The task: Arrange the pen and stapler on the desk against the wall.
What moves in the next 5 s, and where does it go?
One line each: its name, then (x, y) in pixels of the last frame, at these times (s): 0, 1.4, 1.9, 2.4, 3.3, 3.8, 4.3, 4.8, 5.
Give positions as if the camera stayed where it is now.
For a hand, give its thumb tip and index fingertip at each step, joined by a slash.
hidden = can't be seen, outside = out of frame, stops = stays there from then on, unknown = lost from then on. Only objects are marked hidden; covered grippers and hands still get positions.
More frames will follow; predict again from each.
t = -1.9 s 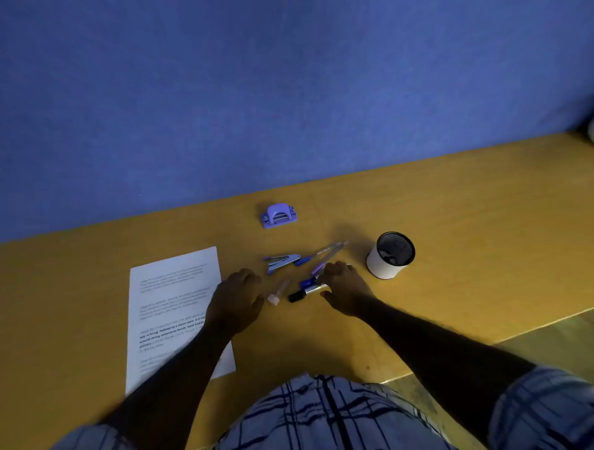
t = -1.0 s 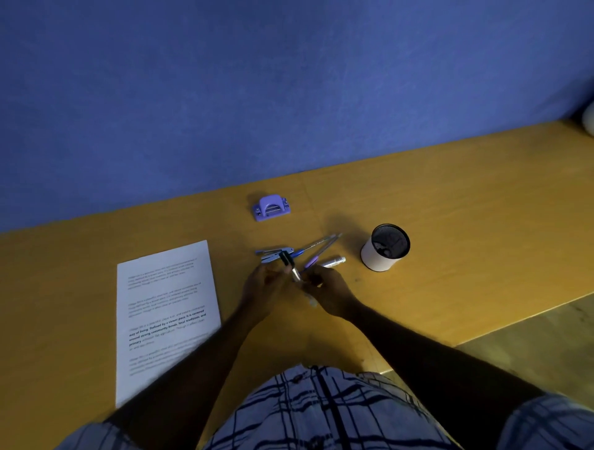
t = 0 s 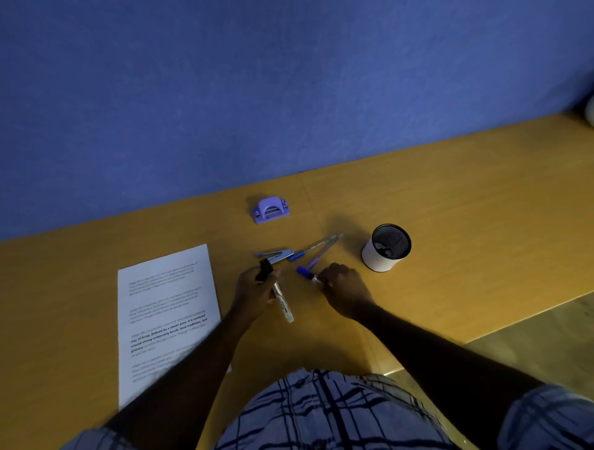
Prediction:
black-capped marker: (278, 292) (332, 198) (337, 187) stops
blue-capped marker: (318, 281) (342, 180) (350, 172) (346, 178) stops
purple-capped pen: (323, 252) (323, 252) (323, 252) (323, 252) (323, 252) (319, 263) (307, 257) (285, 262) (292, 260)
left hand: (277, 274)/(279, 278) (330, 192)/(327, 189) (337, 176)/(330, 183) (339, 175)/(331, 181) (293, 230)/(290, 229) (284, 260)/(284, 257) (294, 244)/(299, 250) (273, 244)/(280, 250) (280, 242)/(286, 247)
right hand: (318, 282)/(318, 279) (330, 196)/(333, 197) (344, 183)/(348, 179) (342, 183)/(346, 181) (324, 232)/(319, 229) (322, 259)/(320, 252) (307, 249)/(302, 244) (315, 253)/(312, 247) (312, 241)/(312, 240)

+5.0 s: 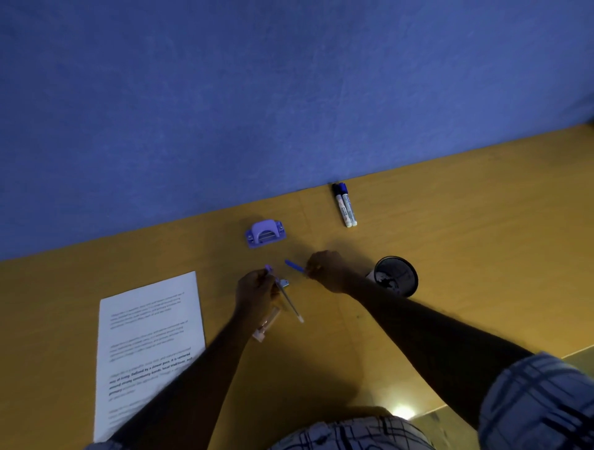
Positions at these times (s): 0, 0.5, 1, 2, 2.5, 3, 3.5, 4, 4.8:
purple-capped pen: (285, 295) (308, 260) (333, 223) (353, 203) stops
blue-capped pen: (304, 271) (312, 262) (337, 229) (357, 204) (355, 203) stops
small clear pink tube: (266, 324) (266, 324) (266, 324) (266, 324) (266, 324) (266, 324) (266, 324) (266, 324) (267, 311)
left hand: (272, 275)/(278, 280) (298, 244)/(303, 246) (325, 214)/(328, 214) (345, 207)/(340, 208) (342, 211)/(340, 210) (314, 230)/(306, 222) (253, 284)/(247, 272) (249, 316)/(245, 302) (252, 314)/(254, 309)
right hand: (308, 273)/(308, 270) (315, 255)/(313, 258) (334, 227)/(337, 225) (354, 195)/(361, 196) (362, 199)/(364, 198) (346, 207)/(352, 207) (318, 267)/(325, 265) (293, 311)/(289, 296) (274, 324)/(269, 307)

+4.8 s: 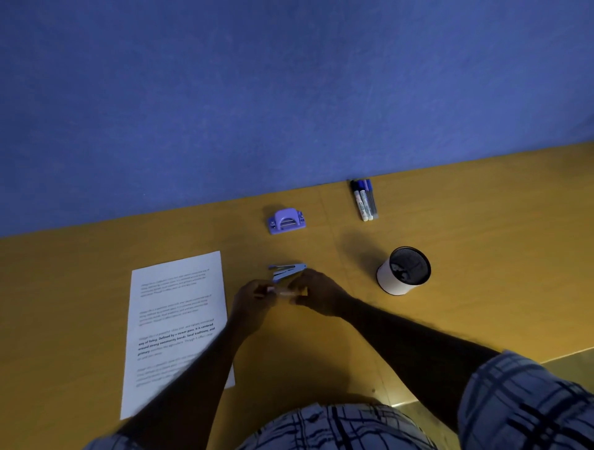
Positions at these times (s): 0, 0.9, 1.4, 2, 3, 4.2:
light blue stapler: (288, 271) (286, 270) (341, 219) (383, 186) stops
small clear pink tube: (286, 291) (261, 276) (301, 246) (334, 224) (374, 203) (384, 199)
left hand: (274, 290)/(275, 287) (251, 275)/(250, 271) (297, 246)/(295, 246) (334, 224)/(339, 222) (378, 203)/(382, 210) (342, 223)/(338, 220)
right hand: (293, 303)/(289, 287) (292, 273)/(295, 261) (344, 224)/(354, 223) (385, 190)/(394, 195) (375, 203)/(377, 206) (385, 194)/(392, 197)

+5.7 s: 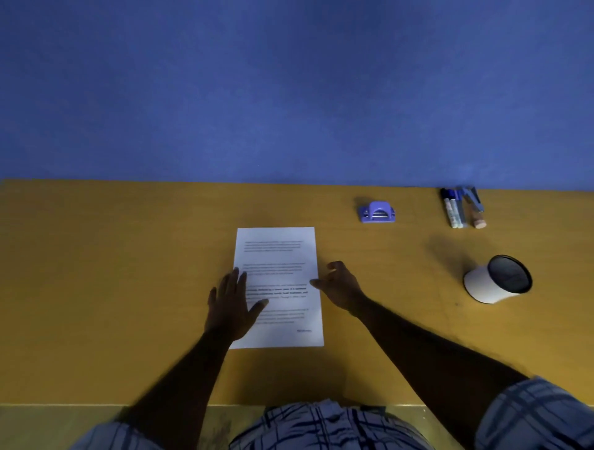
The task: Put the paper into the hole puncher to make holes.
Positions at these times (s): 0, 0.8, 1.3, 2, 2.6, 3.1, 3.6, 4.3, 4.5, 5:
printed paper sheets: (277, 286) (279, 286) (280, 283) (334, 261) (357, 266) (365, 273) (371, 260) (367, 264) (367, 265) (369, 258)
left hand: (263, 296)/(242, 271) (253, 303)/(239, 278) (229, 295)/(217, 276) (289, 267)/(304, 266) (331, 277)/(325, 267) (333, 263)/(335, 257) (343, 253)/(344, 247) (339, 261)/(341, 254) (340, 260)/(342, 251) (339, 246)/(337, 240)
right hand: (311, 280)/(328, 267) (305, 277)/(308, 276) (312, 276)/(312, 274) (364, 277)/(363, 273) (397, 290)/(397, 278) (428, 268)/(421, 270) (434, 250)/(430, 250) (429, 250)/(425, 249) (428, 251)/(423, 250) (432, 250)/(431, 245)

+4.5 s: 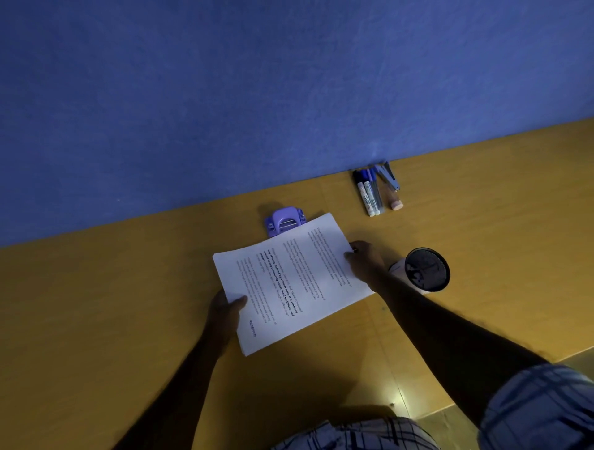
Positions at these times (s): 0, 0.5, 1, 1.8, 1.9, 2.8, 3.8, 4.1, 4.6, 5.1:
printed paper sheets: (291, 279) (291, 270) (284, 273) (285, 267) (285, 268) (286, 267) (286, 268) (287, 268) (288, 271) (288, 278)
left hand: (247, 298)/(248, 286) (244, 280)/(243, 271) (237, 285)/(236, 276) (239, 274)/(238, 271) (239, 274)/(238, 270) (237, 274)/(236, 271) (237, 275)/(235, 271) (237, 275)/(234, 270) (238, 275)/(236, 275) (238, 282)/(236, 278)
right hand: (348, 252)/(344, 250) (352, 251)/(352, 242) (344, 251)/(345, 242) (342, 246)/(346, 241) (342, 246)/(348, 242) (281, 212)/(291, 208) (278, 213)/(298, 208) (278, 211)/(298, 199) (300, 206)/(299, 204) (295, 211)/(297, 213)

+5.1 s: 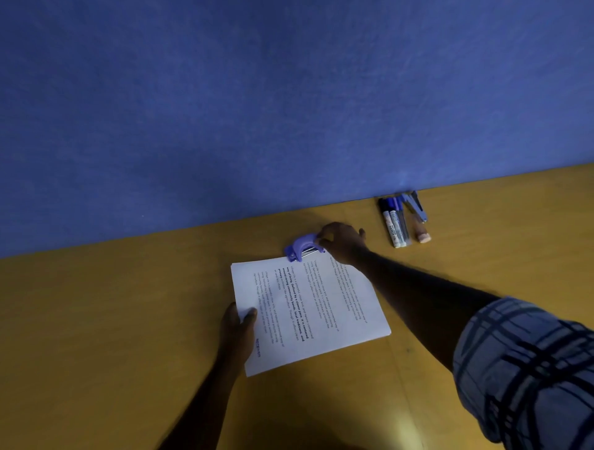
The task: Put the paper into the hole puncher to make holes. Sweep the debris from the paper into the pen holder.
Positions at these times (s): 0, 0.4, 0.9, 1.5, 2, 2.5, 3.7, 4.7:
printed paper sheets: (307, 309) (309, 309) (307, 313) (299, 328) (287, 344) (287, 343) (306, 302) (305, 312)
left hand: (255, 309)/(252, 305) (256, 311)/(252, 303) (253, 315)/(249, 307) (244, 332)/(246, 324) (229, 351)/(233, 342) (232, 359)/(231, 343) (247, 329)/(242, 313) (267, 329)/(256, 304)
right hand: (318, 238)/(319, 240) (310, 239)/(314, 237) (316, 234)/(319, 233) (337, 260)/(333, 244) (351, 303)/(366, 296) (356, 364)/(359, 381) (381, 292)/(378, 280) (351, 308)/(360, 284)

